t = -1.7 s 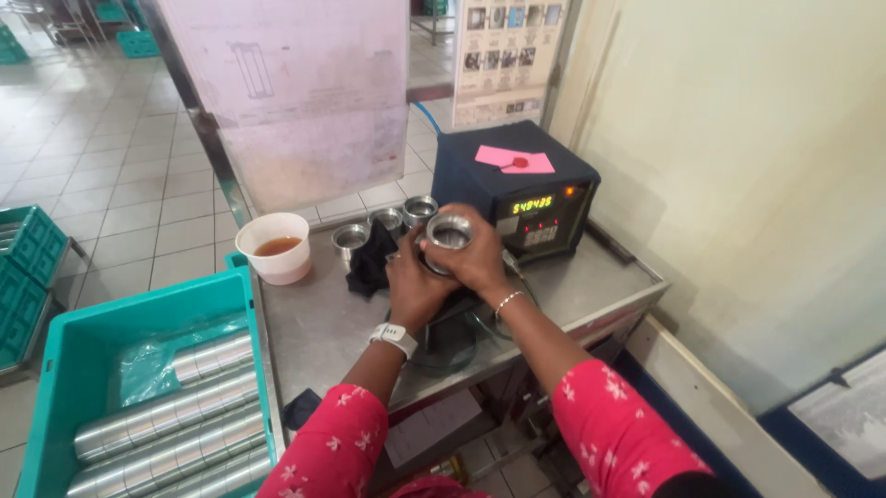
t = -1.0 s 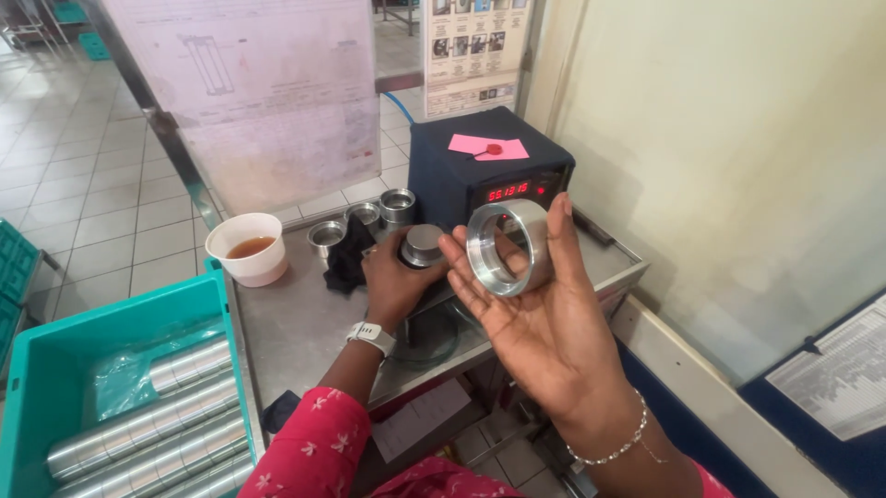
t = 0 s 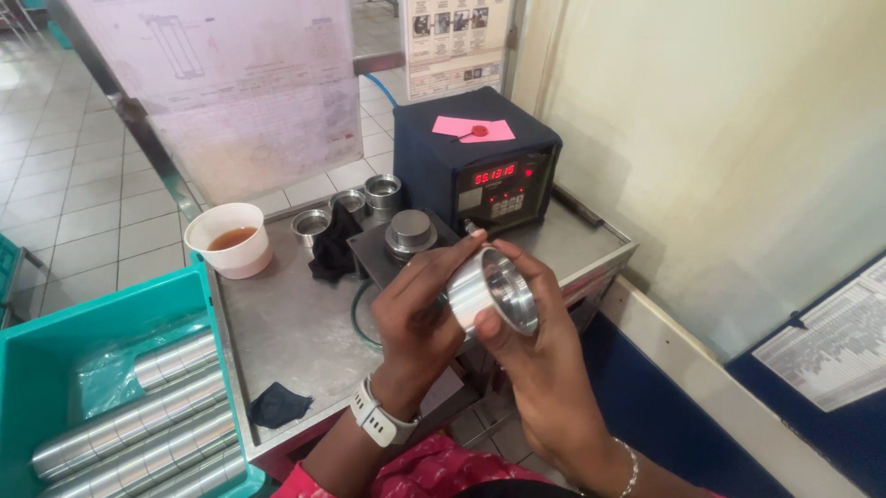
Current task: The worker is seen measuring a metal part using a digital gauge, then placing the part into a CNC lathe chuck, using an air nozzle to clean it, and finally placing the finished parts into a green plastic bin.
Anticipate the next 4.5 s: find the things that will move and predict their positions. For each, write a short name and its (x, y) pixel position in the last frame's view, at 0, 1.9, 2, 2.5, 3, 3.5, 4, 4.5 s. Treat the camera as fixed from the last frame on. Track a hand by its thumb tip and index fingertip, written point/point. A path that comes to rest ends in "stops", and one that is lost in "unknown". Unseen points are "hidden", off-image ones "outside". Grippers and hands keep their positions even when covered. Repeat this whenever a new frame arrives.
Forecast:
shiny metal ring: (493, 293) (594, 250) stops
blue sliding machine door with window: (824, 367) (824, 367) (824, 367) (824, 367) (824, 367) outside outside outside
left hand: (479, 288)/(474, 236) (515, 455)/(541, 466) outside/(578, 492) unknown
right hand: (491, 311)/(496, 252) outside outside unknown

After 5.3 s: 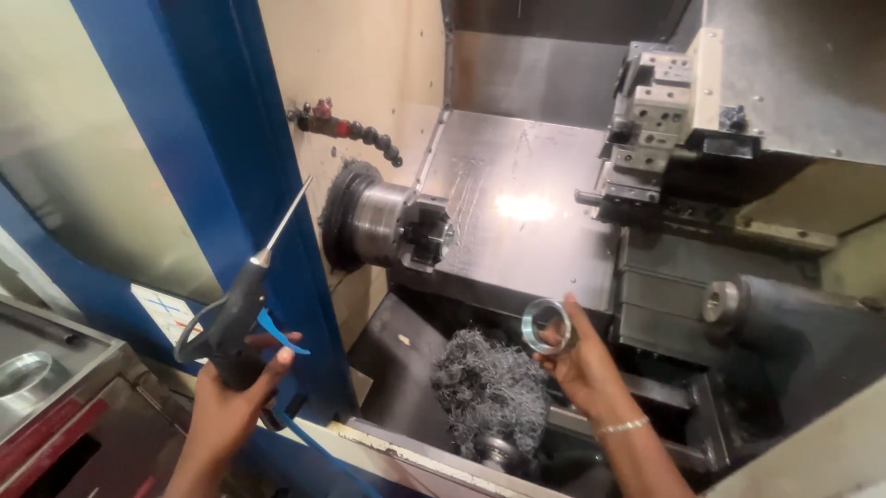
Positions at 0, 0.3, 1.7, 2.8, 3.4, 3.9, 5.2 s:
shiny metal ring: (547, 326) (484, 266) (536, 381) (561, 390) (514, 306) (464, 247) (454, 249)
shiny metal ring: (446, 237) hidden (519, 382) (539, 396) hidden hidden hidden
black air gun with blue hose: (238, 318) (243, 326) (448, 282) (464, 250) (449, 261) (441, 299) (267, 297)
left hand: (290, 351)/(291, 343) (296, 352)/(281, 344) (434, 307)/(433, 298) (456, 274)/(451, 267) (441, 287)/(437, 275) (430, 337)/(418, 319) (304, 330)/(291, 295)
right hand: (567, 297)/(540, 318) (493, 241)/(483, 248) (549, 356)/(532, 367) (576, 379)/(557, 383) (518, 295)/(509, 298) (470, 234)/(469, 241) (450, 241)/(456, 243)

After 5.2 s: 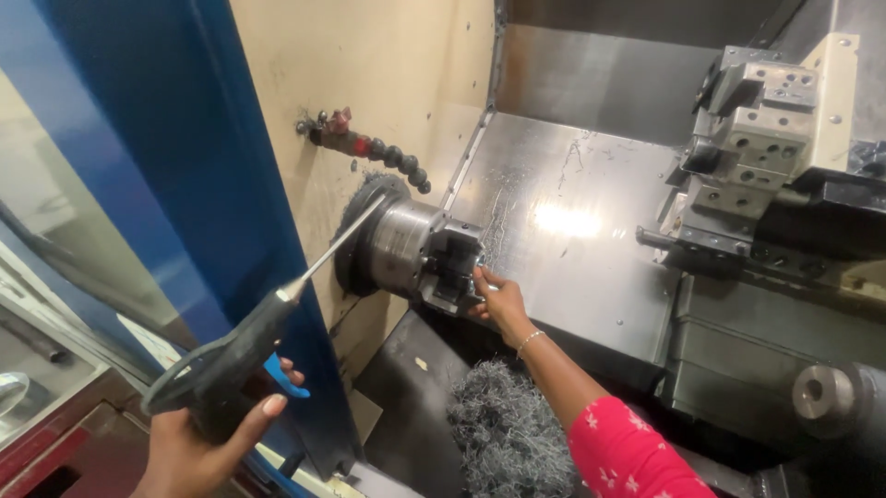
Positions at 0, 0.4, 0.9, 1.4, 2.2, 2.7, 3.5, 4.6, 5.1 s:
shiny metal ring: hidden hidden hidden (486, 306) outside outside outside outside outside
black air gun with blue hose: (228, 367) (225, 375) (263, 356) (302, 438) outside outside outside outside outside
blue sliding machine door with window: (125, 249) (125, 249) (125, 249) (133, 220) (393, 334) (457, 349) outside stops
left hand: (277, 401)/(268, 352) (278, 405)/(261, 352) (297, 394)/(292, 343) (326, 484)/(333, 431) outside outside outside outside outside
right hand: (474, 270)/(481, 269) (473, 271)/(481, 271) (481, 265)/(481, 268) (502, 288)/(488, 293) outside outside outside outside outside

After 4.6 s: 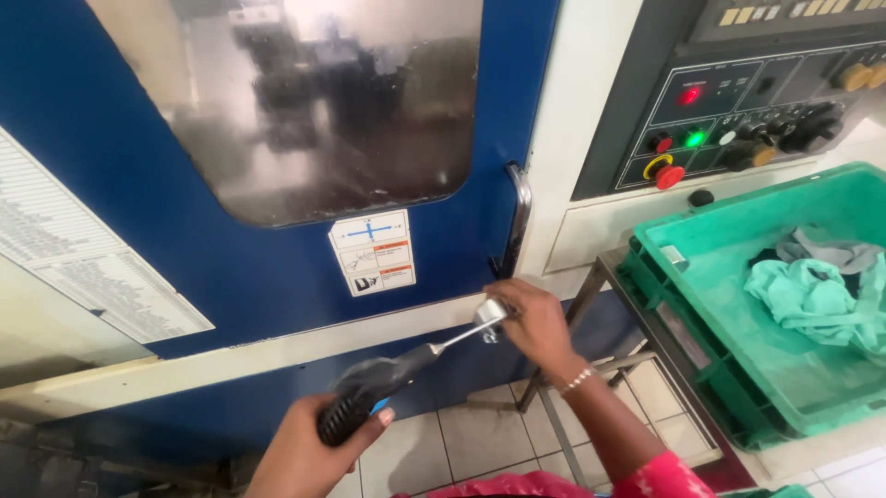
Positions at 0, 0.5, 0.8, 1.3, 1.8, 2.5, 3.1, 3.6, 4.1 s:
shiny metal ring: (490, 318) (461, 280) (465, 301) (465, 288) (440, 266) (439, 301) (501, 332) (626, 453) (534, 451)
black air gun with blue hose: (367, 390) (293, 405) (281, 411) (295, 429) (277, 416) (253, 416) (330, 404) (759, 282) hidden
left hand: (394, 414)/(365, 434) (317, 431)/(290, 461) (305, 437)/(278, 465) (308, 453)/(265, 458) (302, 440)/(267, 451) (278, 432)/(253, 432) (340, 420)/(322, 417) (769, 320)/(760, 286) (526, 469)/(531, 430)
right hand: (500, 314)/(483, 292) (451, 272)/(448, 260) (443, 268)/(441, 273) (450, 240)/(455, 267) (447, 216)/(449, 232) (398, 259)/(408, 267) (505, 326)/(494, 324) (651, 426)/(627, 444) unknown

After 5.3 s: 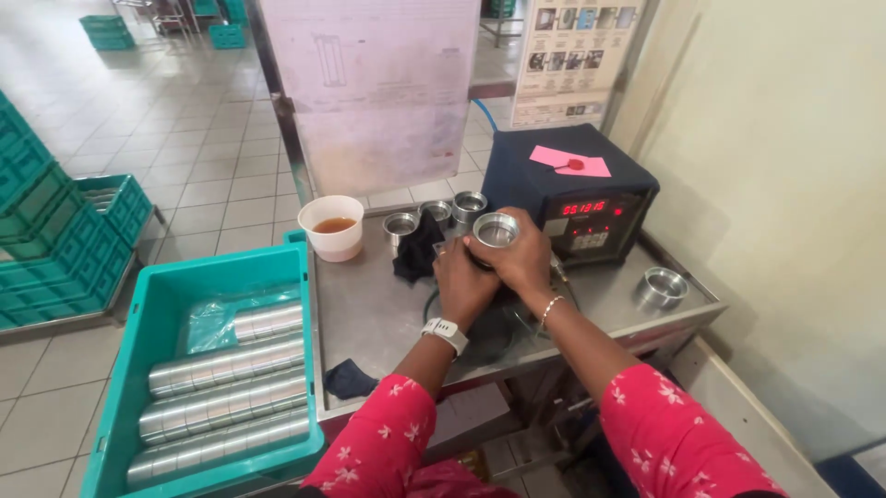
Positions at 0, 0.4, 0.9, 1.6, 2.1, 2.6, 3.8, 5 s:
left hand: (499, 257)/(478, 238) (513, 268)/(480, 235) (512, 267)/(478, 236) (518, 270)/(479, 237) (516, 268)/(478, 236) (525, 240)/(493, 202) unknown
right hand: (468, 240)/(500, 217) (478, 257)/(482, 224) (504, 231)/(504, 220) (520, 226)/(518, 227) (508, 230)/(502, 224) (540, 212)/(535, 228) outside unknown

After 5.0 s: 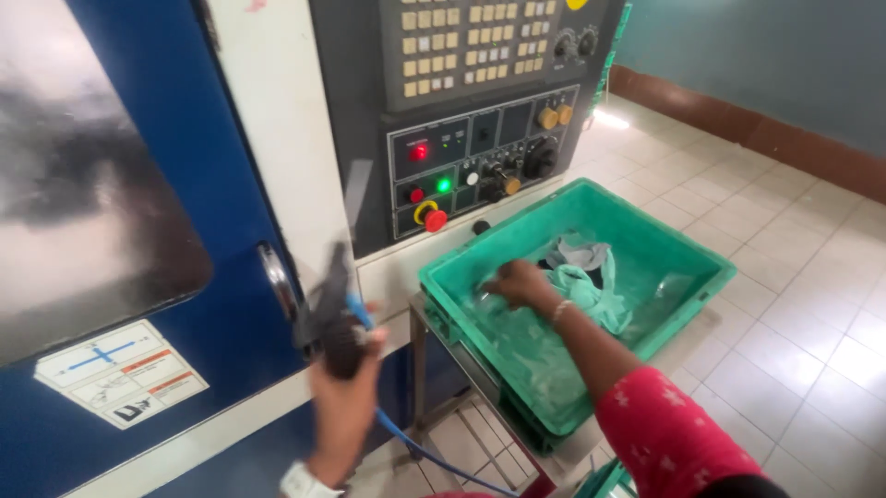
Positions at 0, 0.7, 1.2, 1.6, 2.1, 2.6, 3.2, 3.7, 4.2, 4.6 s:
shiny metal ring: hidden hidden hidden hidden outside outside outside outside (117, 361) (183, 348)
shiny metal ring: (487, 292) (440, 389) (315, 438) (65, 397) (119, 257) (86, 254) outside outside (148, 341) (208, 336)
black air gun with blue hose: (334, 315) (302, 258) (53, 346) outside outside outside outside outside outside outside
blue sliding machine door with window: (104, 242) (29, 254) outside outside outside stops
left hand: (387, 338)/(376, 315) (325, 293)/(324, 289) (108, 383)/(120, 362) outside outside outside outside outside outside outside
right hand: (485, 286)/(498, 282) (469, 412)/(456, 389) (362, 468)/(327, 455) (125, 386)/(87, 425) (137, 222)/(112, 250) (81, 219)/(82, 246) outside outside (121, 315)/(141, 347) (188, 310)/(198, 334)

